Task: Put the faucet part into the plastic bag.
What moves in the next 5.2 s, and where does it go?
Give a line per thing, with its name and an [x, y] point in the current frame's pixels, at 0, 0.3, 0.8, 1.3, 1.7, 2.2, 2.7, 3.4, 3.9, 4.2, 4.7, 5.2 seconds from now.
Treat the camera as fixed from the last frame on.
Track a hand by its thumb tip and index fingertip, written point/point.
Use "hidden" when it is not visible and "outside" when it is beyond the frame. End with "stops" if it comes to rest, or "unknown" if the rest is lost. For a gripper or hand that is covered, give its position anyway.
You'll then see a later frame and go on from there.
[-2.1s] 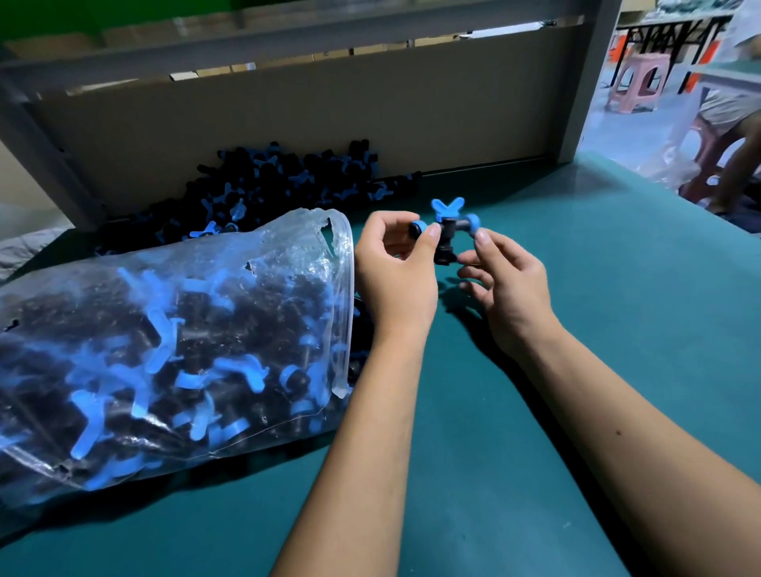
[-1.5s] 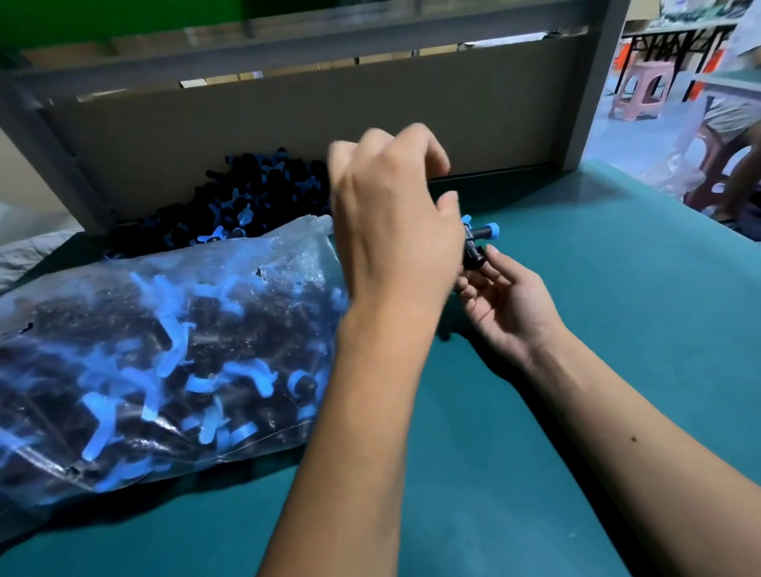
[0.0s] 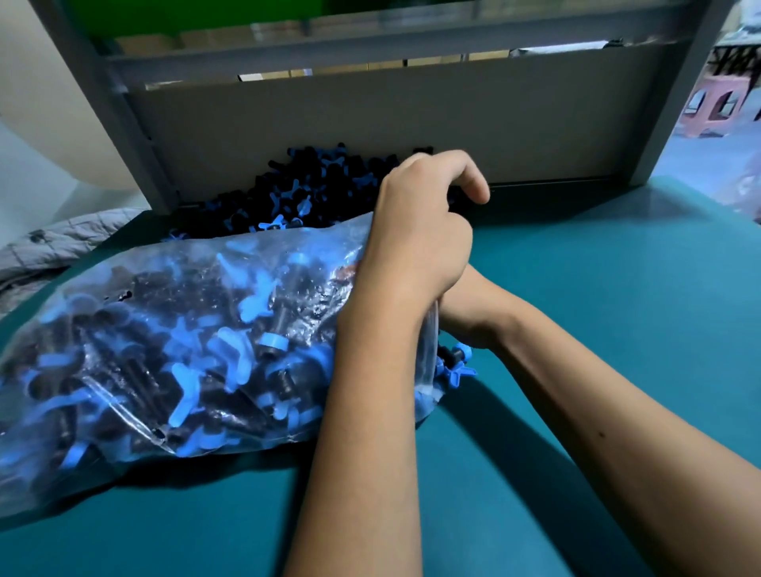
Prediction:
clear plastic bag of faucet parts: [214, 351] [223, 338] [261, 336] [261, 336] [261, 336] [261, 336] [261, 336] [261, 336] [261, 336] [261, 336] [205, 339] [209, 345]
black and blue faucet part: hidden hidden hidden hidden [468, 232] [540, 301] [536, 283] [536, 274] [567, 255] [550, 264] hidden hidden
left hand: [421, 235]/[482, 194] [439, 204]/[461, 212] [397, 190]/[391, 180] [425, 185]/[422, 148] [443, 208]/[457, 198] [555, 195]/[582, 181] [508, 280]/[504, 273] [541, 276]/[522, 274] [594, 244]/[558, 255] [468, 256]/[499, 200] [427, 242]/[513, 197] [425, 243]/[497, 195]
right hand: [398, 299]/[390, 289] [429, 263]/[437, 269] [425, 219]/[454, 173] [416, 207]/[432, 176] [449, 248]/[465, 223] [569, 297]/[548, 289] [576, 283]/[572, 272] [566, 284]/[567, 278] [562, 284]/[555, 274] [576, 283]/[559, 269] [407, 295]/[386, 296] [405, 298]/[394, 300]

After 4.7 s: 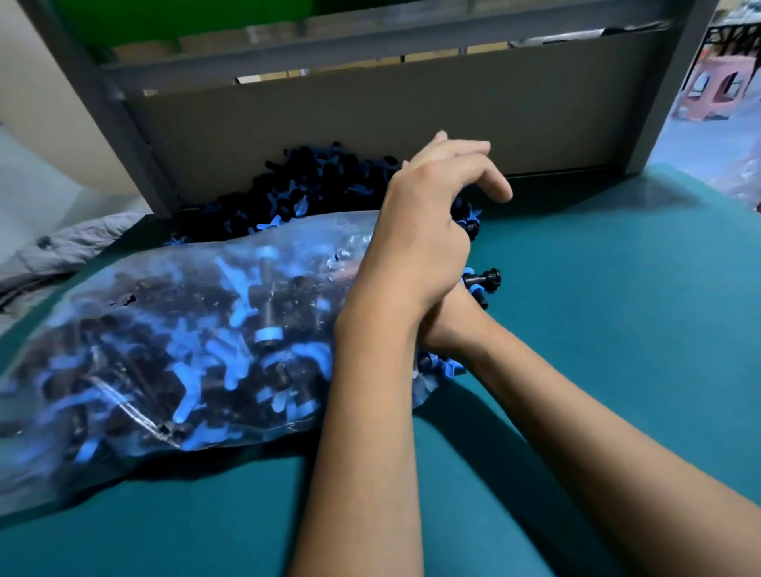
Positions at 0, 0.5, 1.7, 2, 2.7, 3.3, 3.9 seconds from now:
clear plastic bag of faucet parts: [202, 339] [207, 344] [248, 342] [248, 342] [248, 342] [248, 342] [187, 350]
black and blue faucet part: [478, 285] [478, 285] [523, 267] [518, 262] [513, 246] [510, 252] hidden
left hand: [412, 240]/[495, 194] [411, 241]/[479, 193] [496, 276]/[501, 264] [493, 270]/[486, 254] [496, 249]/[480, 249] [502, 134]/[485, 143] [403, 229]/[473, 172]
right hand: [399, 291]/[379, 292] [396, 294]/[384, 297] [537, 259]/[518, 262] [549, 259]/[535, 263] [535, 265]/[537, 266] [536, 271]/[516, 276] [380, 304]/[386, 306]

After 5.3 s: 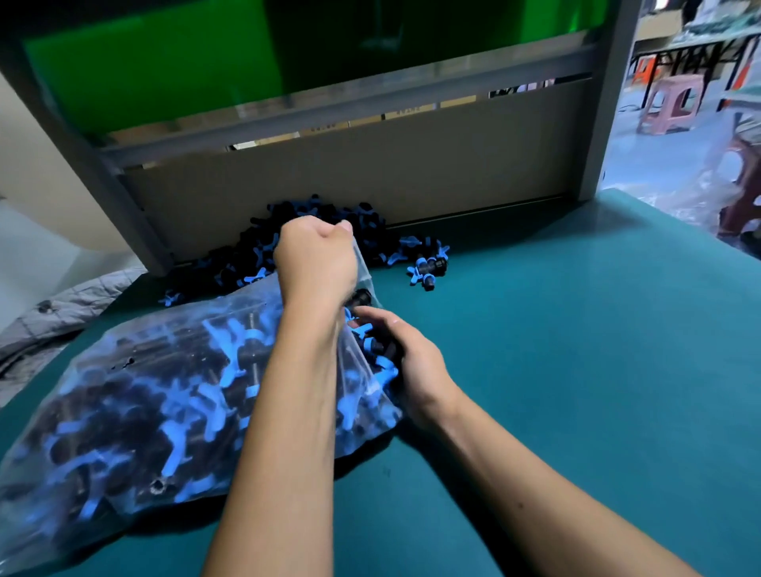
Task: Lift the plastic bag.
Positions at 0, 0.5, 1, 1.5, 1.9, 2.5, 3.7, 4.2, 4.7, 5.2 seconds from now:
clear plastic bag of faucet parts: [196, 399] [363, 281] [379, 280] [360, 269] [387, 221] [385, 230] [379, 244] [383, 242] [384, 244] [390, 247]
left hand: [344, 221]/[343, 248] [256, 45]/[260, 35] [106, 68]/[141, 68] [261, 98]/[229, 93] [197, 62]/[189, 46] [191, 40]/[206, 40] [169, 42]/[166, 38] [232, 13]/[233, 25] [224, 14]/[223, 59] [220, 22]/[218, 71]
right hand: [379, 325]/[353, 319] [359, 124]/[376, 181] [292, 122]/[360, 102] [290, 10]/[445, 7] outside outside [203, 41]/[203, 41] [249, 36]/[282, 62] outside/[400, 1] [405, 20]/[494, 41]

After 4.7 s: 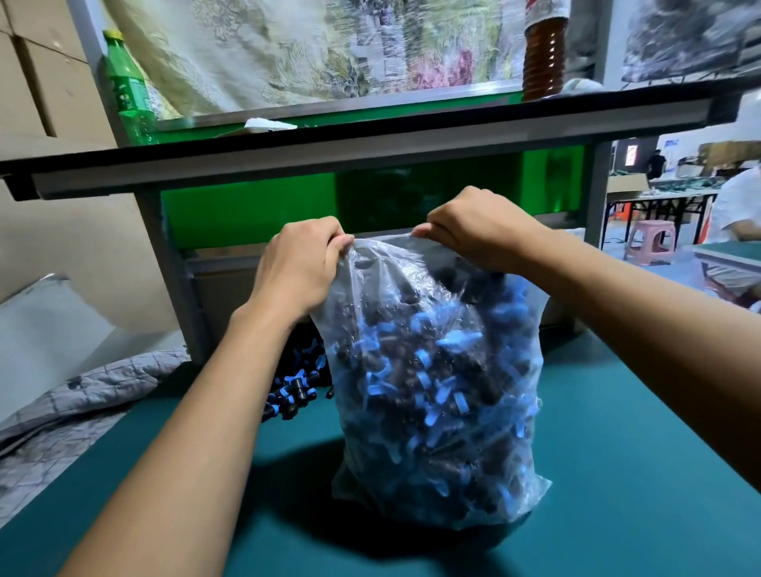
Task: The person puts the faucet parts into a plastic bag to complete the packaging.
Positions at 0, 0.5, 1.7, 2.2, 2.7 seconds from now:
clear plastic bag of faucet parts: [438, 381] [439, 382] [222, 415] [176, 457] [135, 494]
left hand: [346, 231]/[339, 252] [341, 232]/[333, 256] [262, 233]/[258, 240] unknown
right hand: [410, 225]/[452, 235] [453, 240]/[506, 252] [316, 288]/[292, 329] unknown

